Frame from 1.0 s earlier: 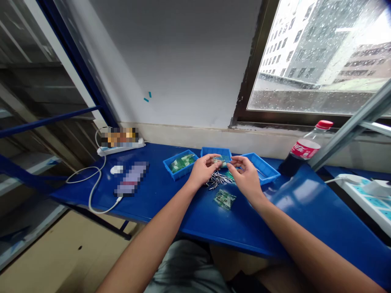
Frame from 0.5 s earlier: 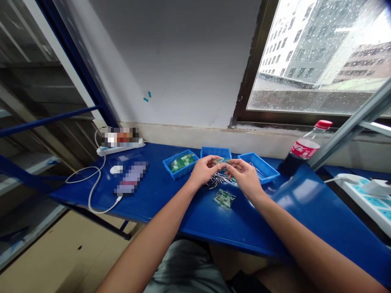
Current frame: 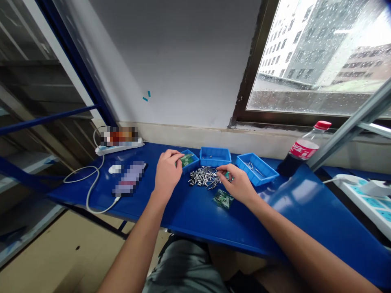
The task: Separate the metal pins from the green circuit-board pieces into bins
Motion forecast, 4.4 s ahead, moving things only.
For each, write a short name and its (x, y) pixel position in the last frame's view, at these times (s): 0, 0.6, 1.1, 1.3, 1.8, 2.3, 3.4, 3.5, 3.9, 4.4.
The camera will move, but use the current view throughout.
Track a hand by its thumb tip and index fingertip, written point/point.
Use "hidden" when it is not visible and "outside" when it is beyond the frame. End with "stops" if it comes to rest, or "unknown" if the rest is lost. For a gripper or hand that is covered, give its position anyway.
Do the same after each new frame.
small metal pin: hidden (212, 182) (219, 170) (223, 166) (222, 167) (224, 167) (224, 167) (221, 168) (222, 169) (222, 165)
left hand: (179, 159)/(186, 156) (188, 157)/(188, 153) (221, 159)/(223, 157) (223, 166)/(225, 163) (222, 167)/(226, 165) (224, 169)/(228, 165) (225, 170)/(227, 167) (222, 169)/(225, 160) (221, 173)/(224, 158) (224, 167)/(222, 160)
right hand: (218, 173)/(216, 170) (214, 184)/(210, 185) (222, 174)/(219, 173) (225, 167)/(225, 167) (223, 169)/(224, 168) (224, 166)/(227, 166) (223, 171)/(223, 170) (221, 172)/(221, 169) (222, 169)/(223, 170) (222, 169)/(222, 165)

